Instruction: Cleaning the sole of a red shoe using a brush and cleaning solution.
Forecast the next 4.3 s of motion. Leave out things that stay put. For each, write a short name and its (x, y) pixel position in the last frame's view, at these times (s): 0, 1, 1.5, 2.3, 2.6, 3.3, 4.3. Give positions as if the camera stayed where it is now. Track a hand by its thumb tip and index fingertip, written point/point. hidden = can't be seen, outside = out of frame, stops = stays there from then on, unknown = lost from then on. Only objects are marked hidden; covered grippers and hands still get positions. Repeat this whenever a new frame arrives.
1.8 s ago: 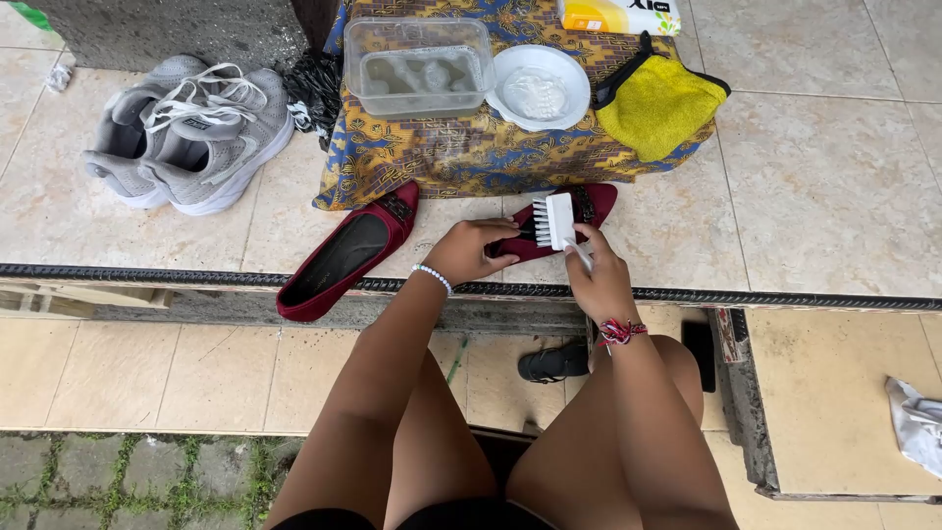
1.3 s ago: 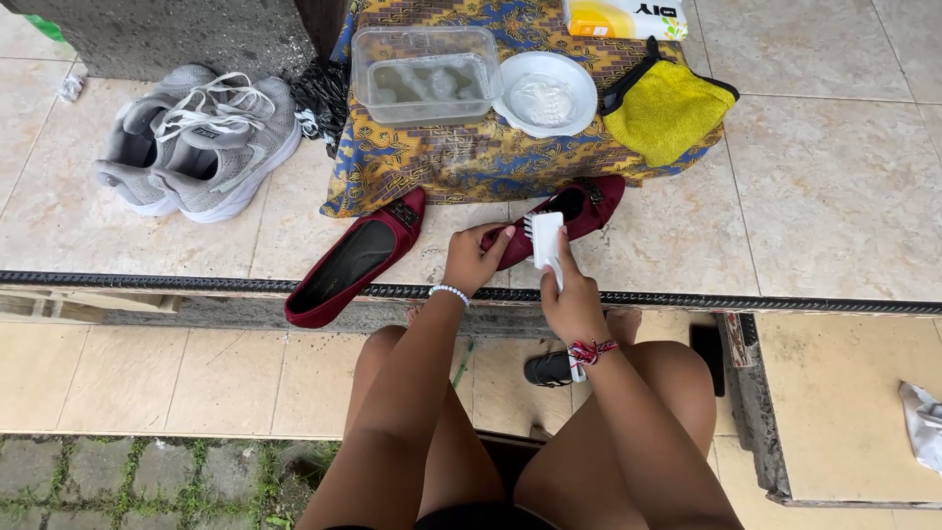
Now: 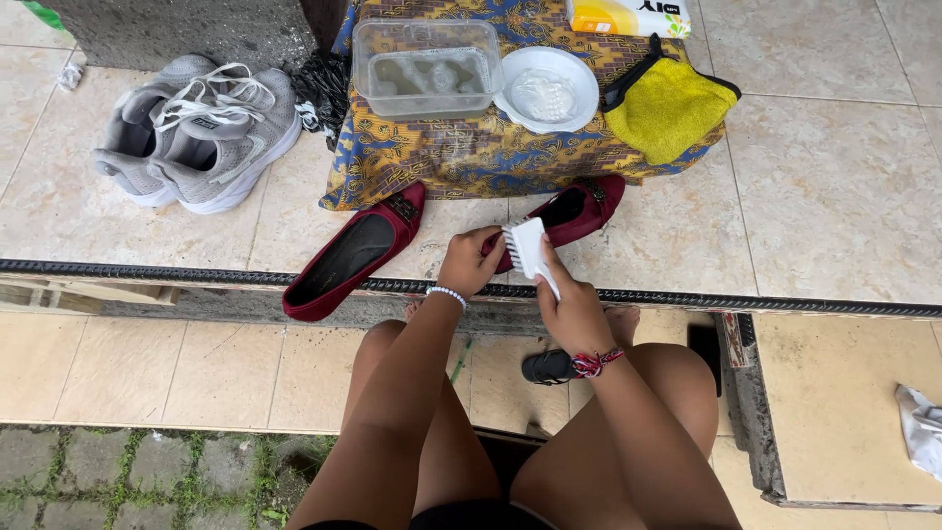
white scrub brush: (528, 249) (602, 218) (540, 251) (547, 245) (590, 223) (557, 235) (515, 263)
left hand: (501, 237)/(506, 234) (517, 244)/(519, 230) (514, 246)/(516, 230) (518, 244)/(518, 233) (519, 246)/(516, 234) (511, 237)/(513, 240) (498, 227)/(504, 242)
right hand: (543, 283)/(542, 238) (606, 246)/(613, 214) (555, 281)/(552, 245) (561, 272)/(559, 239) (593, 252)/(602, 219) (561, 264)/(569, 225) (527, 295)/(528, 251)

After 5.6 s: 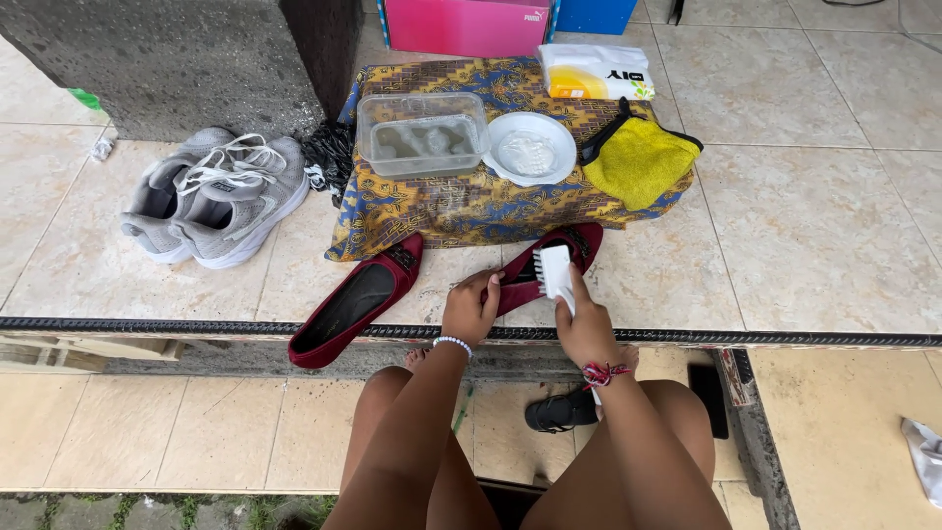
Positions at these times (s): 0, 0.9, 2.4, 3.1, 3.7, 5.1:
white scrub brush: (555, 274) (520, 308) (561, 268) (562, 267) (551, 272) (550, 279)
right hand: (561, 304)/(570, 266) (529, 334)/(532, 294) (564, 300)/(570, 257) (562, 298)/(571, 256) (556, 305)/(562, 263) (565, 305)/(563, 272)

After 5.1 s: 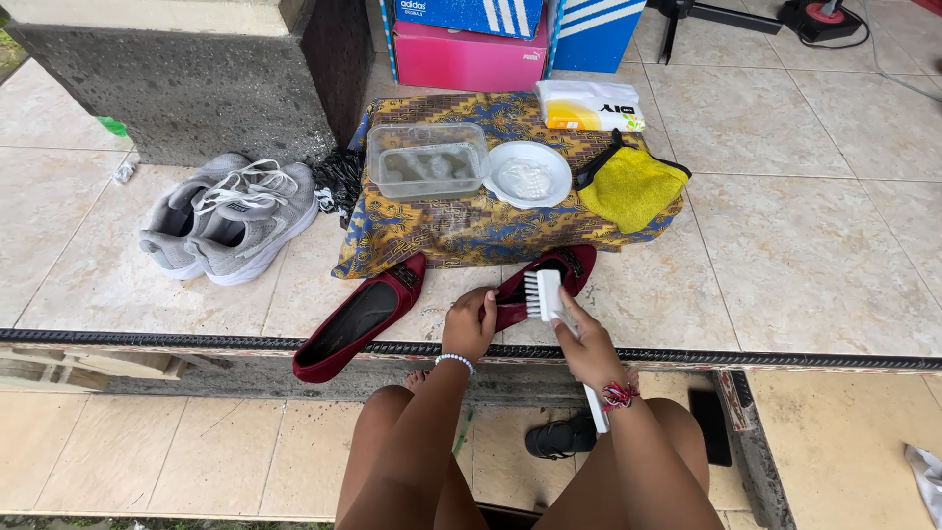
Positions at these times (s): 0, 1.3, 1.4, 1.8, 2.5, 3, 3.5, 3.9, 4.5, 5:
white scrub brush: (548, 297) (578, 281) (573, 282) (543, 274) (458, 130) (433, 148) (428, 133) (485, 234) (537, 262) (481, 295)
red pointed flat shoe: (534, 289) (545, 281) (542, 283) (549, 277) (530, 273) (539, 270) (534, 266) (532, 277) (534, 287) (535, 280)
left hand: (489, 296)/(496, 294) (489, 307)/(511, 288) (488, 304)/(508, 293) (486, 307)/(502, 294) (489, 291)/(496, 280) (488, 290)/(496, 277) (494, 287)/(498, 278) (499, 300)/(473, 264) (495, 312)/(468, 277) (488, 316)/(449, 264)
right hand: (562, 322)/(560, 290) (584, 313)/(591, 277) (579, 315)/(586, 277) (555, 318)/(556, 297) (500, 172)/(500, 151) (470, 166)/(457, 159) (475, 160)/(458, 143) (527, 251)/(533, 273) (565, 279)/(563, 276) (503, 321)/(515, 334)

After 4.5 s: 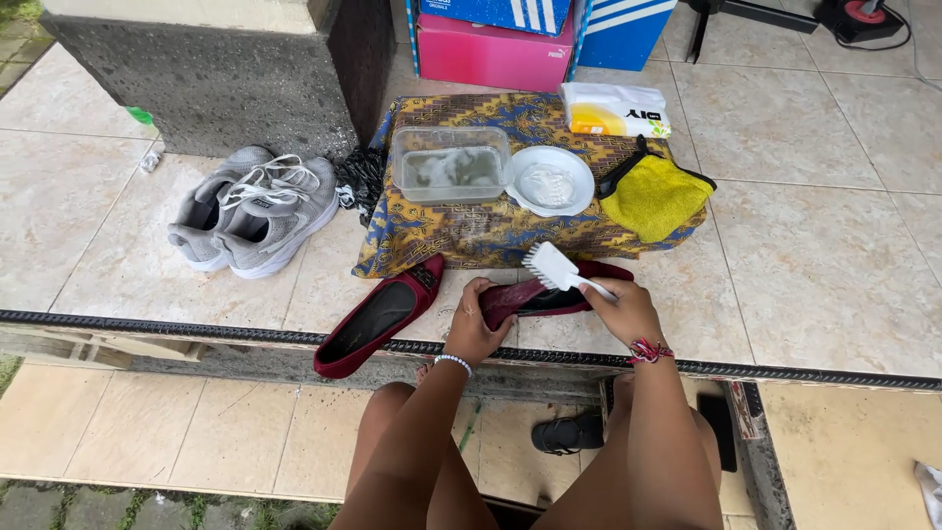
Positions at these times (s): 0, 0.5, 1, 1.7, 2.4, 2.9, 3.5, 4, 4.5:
white scrub brush: (555, 269) (499, 301) (565, 275) (567, 280) (565, 276) (611, 253) (521, 321) (511, 305) (509, 318)
left hand: (511, 317)/(486, 282) (504, 321)/(467, 268) (505, 312)/(504, 293) (507, 314)/(505, 298) (515, 316)/(504, 289) (509, 335)/(504, 301) (506, 336)/(494, 294) (513, 327)/(492, 291) (491, 301)/(499, 311)
right hand: (582, 288)/(580, 284) (520, 327)/(530, 340) (576, 315)/(574, 280) (578, 322)/(579, 286) (577, 320)/(577, 287) (616, 297)/(620, 266) (557, 354)/(536, 323) (540, 341)/(526, 309) (542, 349)/(528, 321)

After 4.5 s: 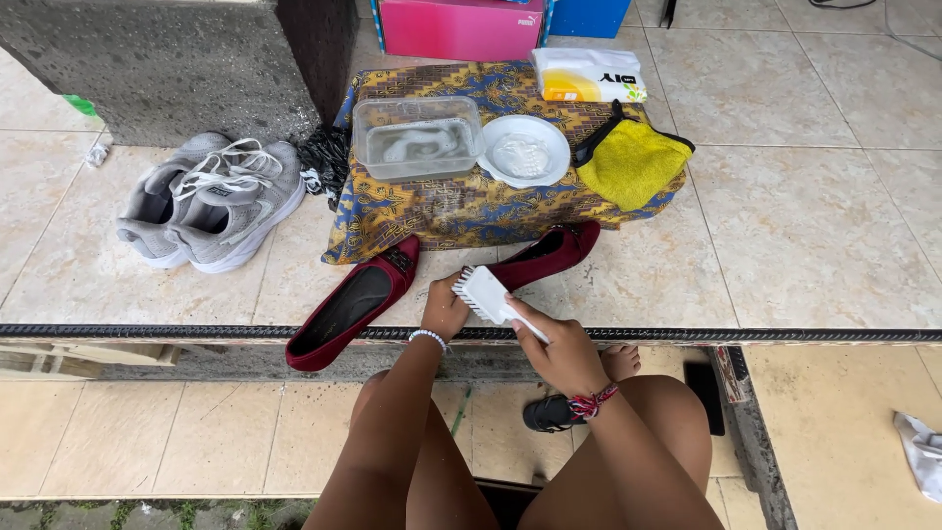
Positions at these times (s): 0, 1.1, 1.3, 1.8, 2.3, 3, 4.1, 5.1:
white scrub brush: (486, 296) (573, 247) (537, 260) (500, 273) (516, 272) (570, 249) (606, 246) (582, 243)
red pointed flat shoe: (539, 259) (516, 259) (518, 262) stops
left hand: (470, 280)/(479, 291) (483, 295)/(466, 253) (483, 298)/(470, 254) (488, 294)/(478, 261) (489, 298)/(479, 261) stops
right hand: (522, 326)/(506, 297) (570, 283)/(580, 256) (538, 300)/(546, 268) (521, 313)/(514, 277) (524, 317)/(529, 282) (589, 279)/(582, 259) (607, 273)/(614, 259) (585, 270)/(589, 251)

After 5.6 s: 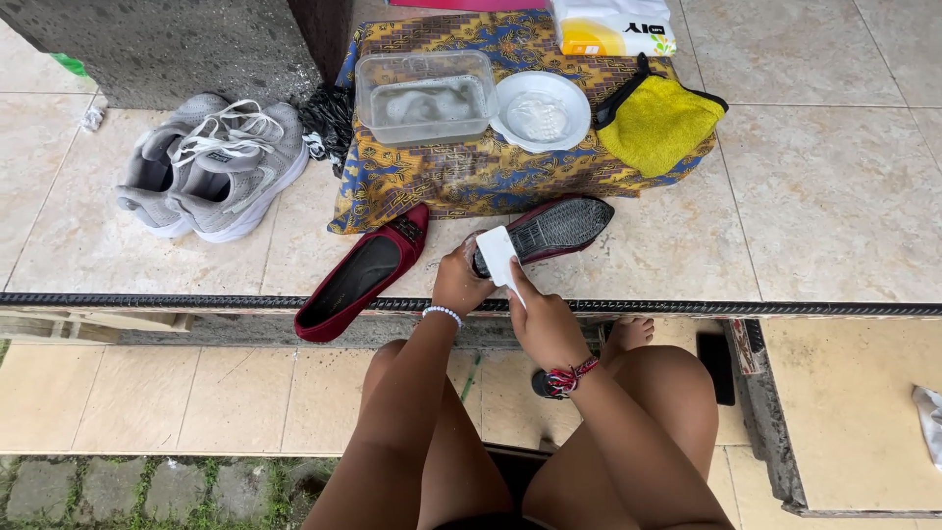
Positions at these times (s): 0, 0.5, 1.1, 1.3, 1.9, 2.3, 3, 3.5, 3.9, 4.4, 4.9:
white scrub brush: (497, 258) (618, 207) (479, 265) (494, 246) (595, 214) (488, 261) (605, 212) (529, 243) (528, 242) (531, 235) (549, 224)
red pointed flat shoe: (362, 275) (362, 275) (362, 275) (362, 275) (362, 275) (362, 275) (362, 275) (362, 275) (362, 275) (362, 275) (400, 276)
right hand: (514, 297)/(509, 261) (622, 236)/(623, 219) (500, 302)/(490, 265) (525, 280)/(511, 253) (596, 250)/(602, 226) (516, 301)/(492, 274) (608, 245)/(600, 216) (547, 284)/(531, 248) (547, 281)/(530, 247) (551, 275)/(533, 240) (569, 264)/(553, 229)

